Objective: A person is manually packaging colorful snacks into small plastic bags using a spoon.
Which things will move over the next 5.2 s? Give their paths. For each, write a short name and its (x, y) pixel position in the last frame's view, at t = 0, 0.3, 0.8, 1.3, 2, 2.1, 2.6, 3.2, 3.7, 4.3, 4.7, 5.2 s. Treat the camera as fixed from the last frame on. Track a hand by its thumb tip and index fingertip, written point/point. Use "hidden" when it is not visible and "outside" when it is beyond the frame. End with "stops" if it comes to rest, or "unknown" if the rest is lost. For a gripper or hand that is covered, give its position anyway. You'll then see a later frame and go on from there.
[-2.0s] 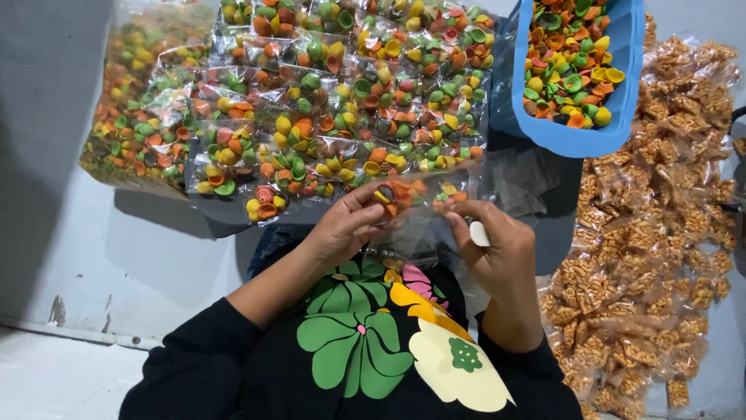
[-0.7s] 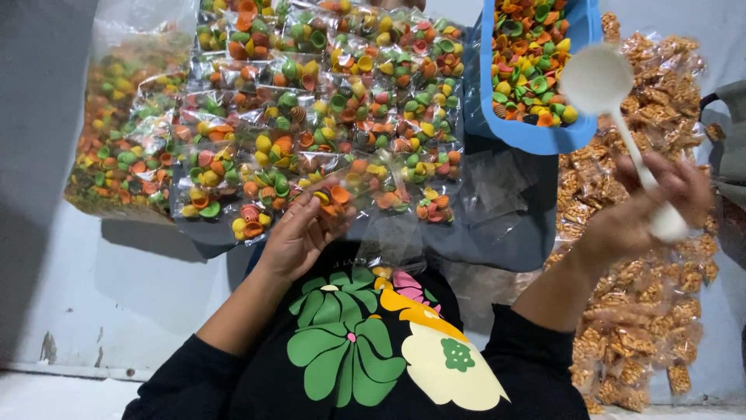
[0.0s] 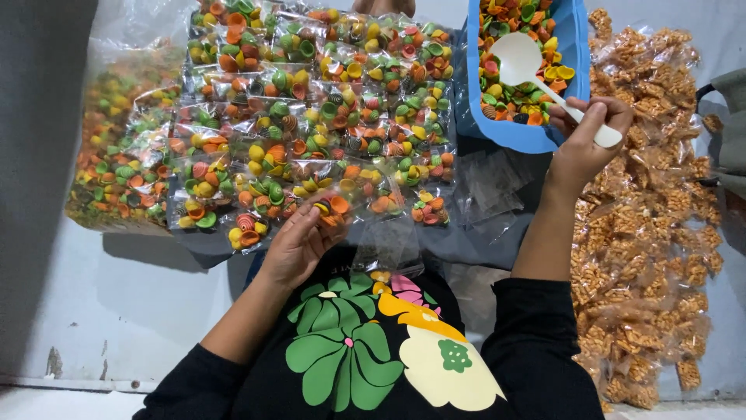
white plastic spoon: (543, 85) (544, 91) (541, 93) (545, 91) (512, 159) (493, 169) (452, 207) (487, 193) (557, 140) (546, 81) (538, 72) (535, 65)
small clear bag with colorful snacks: (347, 203) (342, 200) (341, 198) (339, 199) (342, 195) (342, 195) (341, 194) (331, 200) (324, 196) (328, 202) stops
left hand: (317, 211)/(333, 193) (313, 211)/(332, 193) (312, 209)/(328, 195) (314, 213)/(329, 196) (319, 205)/(331, 191) (319, 206)/(331, 187) (327, 217)/(330, 183) (320, 214)/(320, 189) (315, 210)/(318, 191) (307, 208)/(318, 181) stops
right hand: (602, 105)/(599, 100) (600, 105)/(598, 101) (594, 104)/(595, 100) (606, 108)/(610, 106) (599, 179)/(596, 166) (585, 187)/(580, 176) (528, 234)/(530, 225) (577, 234)/(580, 217) (595, 200)/(584, 191) (570, 107)/(555, 107) (577, 93)/(556, 95) (575, 88)/(553, 89)

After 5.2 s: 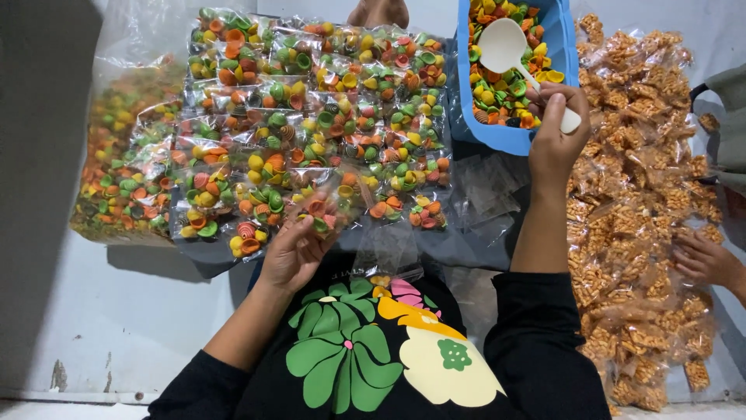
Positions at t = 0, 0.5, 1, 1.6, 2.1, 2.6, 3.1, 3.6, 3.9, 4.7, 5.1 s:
white plastic spoon: (525, 73) (529, 78) (545, 98) (485, 184) (463, 190) (531, 126) (500, 91) stops
small clear bag with colorful snacks: (328, 208) (330, 208) (328, 207) (335, 206) (332, 203) (332, 205) (323, 200) (318, 203) (323, 203) (327, 200) (355, 210)
left hand: (309, 217)/(320, 190) (309, 220)/(319, 195) (309, 216)/(323, 196) (316, 214)/(329, 198) (312, 221)/(321, 193) (321, 221)/(324, 192) (314, 215)/(317, 189) (306, 219)/(309, 196) (313, 220)/(317, 190) (316, 213)/(319, 189) (338, 209)/(338, 194)
right hand: (563, 95)/(542, 96) (573, 92)/(555, 96) (596, 116)/(587, 115) (566, 205)/(549, 202) (546, 233)/(530, 229) (549, 154)/(554, 148) outside (360, 417)/(348, 388) outside/(320, 397) (367, 363)/(350, 360) (361, 234)/(375, 197)

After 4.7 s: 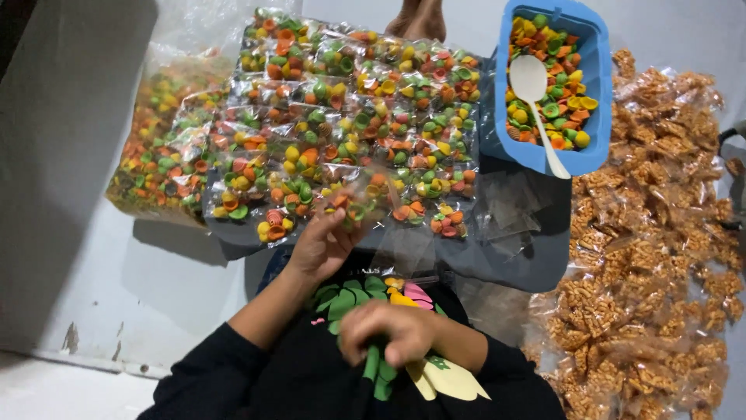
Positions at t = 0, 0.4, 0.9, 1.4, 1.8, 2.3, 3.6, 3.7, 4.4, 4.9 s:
small clear bag with colorful snacks: (354, 204) (382, 215) (390, 221) (390, 227) (392, 231) (388, 230) (394, 240) (392, 243) (385, 268) (391, 250)
left hand: (343, 215)/(348, 193) (365, 214)/(366, 199) (389, 239)/(388, 201) (393, 237)/(391, 226) (392, 233)/(397, 221) (387, 233)/(388, 225) (380, 230)/(386, 215) (378, 235)/(384, 221) (361, 255)/(376, 254) (383, 261)/(384, 231)
right hand: (387, 361)/(365, 359) (385, 239)/(401, 206) (400, 223)/(407, 220) (392, 239)/(396, 226) (396, 241)/(400, 212) (393, 239)/(399, 223) (409, 231)/(409, 221) (408, 232)/(407, 221) (408, 264)/(404, 266) (416, 241)/(407, 245)

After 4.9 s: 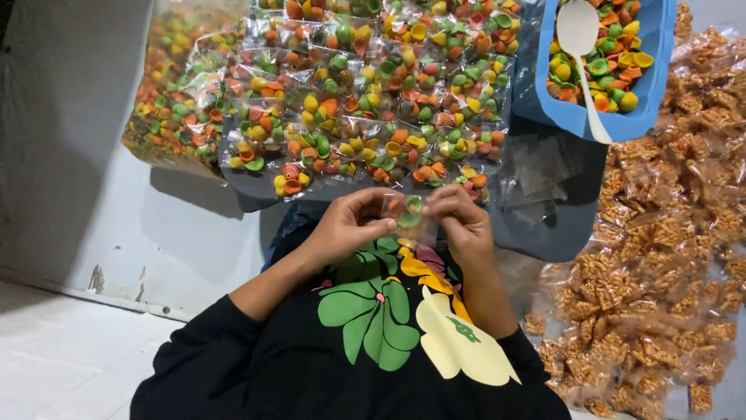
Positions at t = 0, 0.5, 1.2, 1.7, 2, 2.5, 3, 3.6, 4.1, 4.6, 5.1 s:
small clear bag with colorful snacks: (409, 216) (410, 190) (430, 200) (513, 13) (505, 6) (519, 5) stops
small empty clear plastic bag: hidden hidden hidden (462, 216) (462, 216) (462, 216) (462, 216) (429, 215) (428, 205) (426, 197) (415, 207)
left hand: (399, 227)/(403, 196) (401, 217)/(401, 176) (422, 219)/(423, 162) (516, 21)/outside (513, 27)/outside (526, 16)/outside (363, 153)/(372, 109) (411, 249)/(424, 219) (413, 228)/(401, 168) (400, 212)/(401, 176) (393, 211)/(394, 180)
right hand: (436, 208)/(426, 212) (391, 230)/(415, 192) (427, 224)/(438, 201) (505, 230)/(522, 192) (505, 226)/(521, 192) (485, 230)/(497, 201) (462, 250)/(470, 227) (425, 229)/(436, 198) (450, 224)/(445, 204) (439, 222)/(455, 182) (564, 171)/(587, 157)

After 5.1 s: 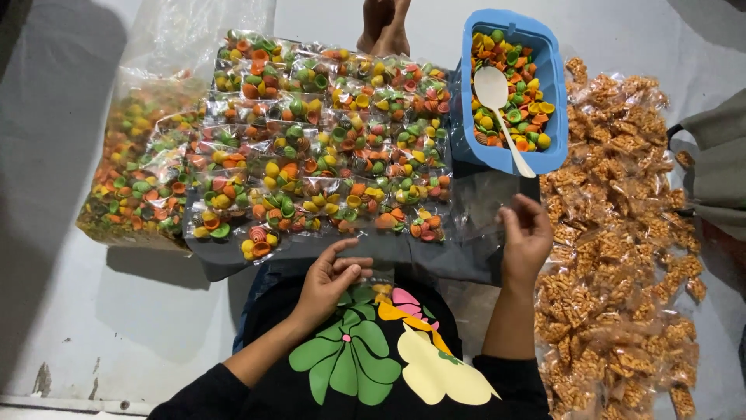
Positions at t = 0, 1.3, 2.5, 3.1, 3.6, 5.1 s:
small empty clear plastic bag: (375, 262) (379, 274) (386, 272) (388, 265) (395, 260) (397, 257)
left hand: (357, 268)/(355, 239) (361, 276)/(363, 252) (360, 286)/(366, 253) (377, 277)/(377, 231) (382, 263)/(380, 217) (363, 252)/(373, 240)

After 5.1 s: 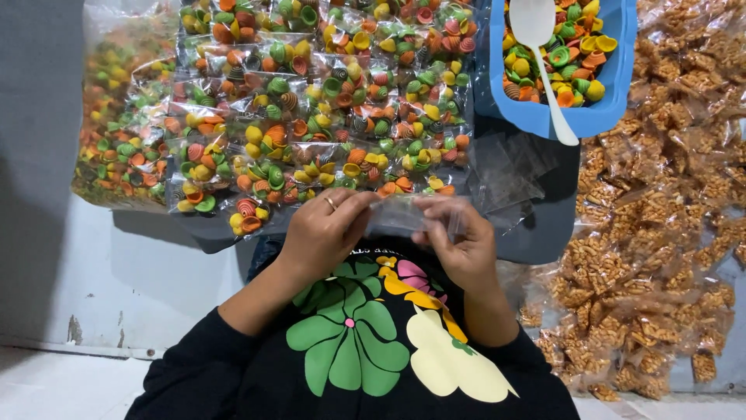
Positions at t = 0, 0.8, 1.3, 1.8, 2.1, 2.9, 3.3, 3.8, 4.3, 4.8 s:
white plastic spoon: (541, 63) (541, 63) (541, 63) (541, 63) (550, 56) outside outside outside (616, 18) (572, 60)
small empty clear plastic bag: (406, 216) (378, 233) (399, 234) (392, 226) (374, 214) (380, 161) (392, 150) (398, 147) (404, 142) (420, 149)
left hand: (367, 206)/(379, 193) (378, 277)/(377, 195) (398, 268)/(401, 210) (379, 239)/(400, 210) (359, 222)/(389, 203) (369, 170)/(395, 152) (383, 159)/(404, 144) (389, 157)/(409, 144) (392, 148)/(417, 140) (398, 153)/(427, 142)
right hand: (428, 218)/(429, 216) (409, 246)/(390, 219) (407, 249)/(390, 229) (497, 209)/(509, 184) (556, 139)/(572, 111) outside outside outside outside (696, 21)/(658, 21)

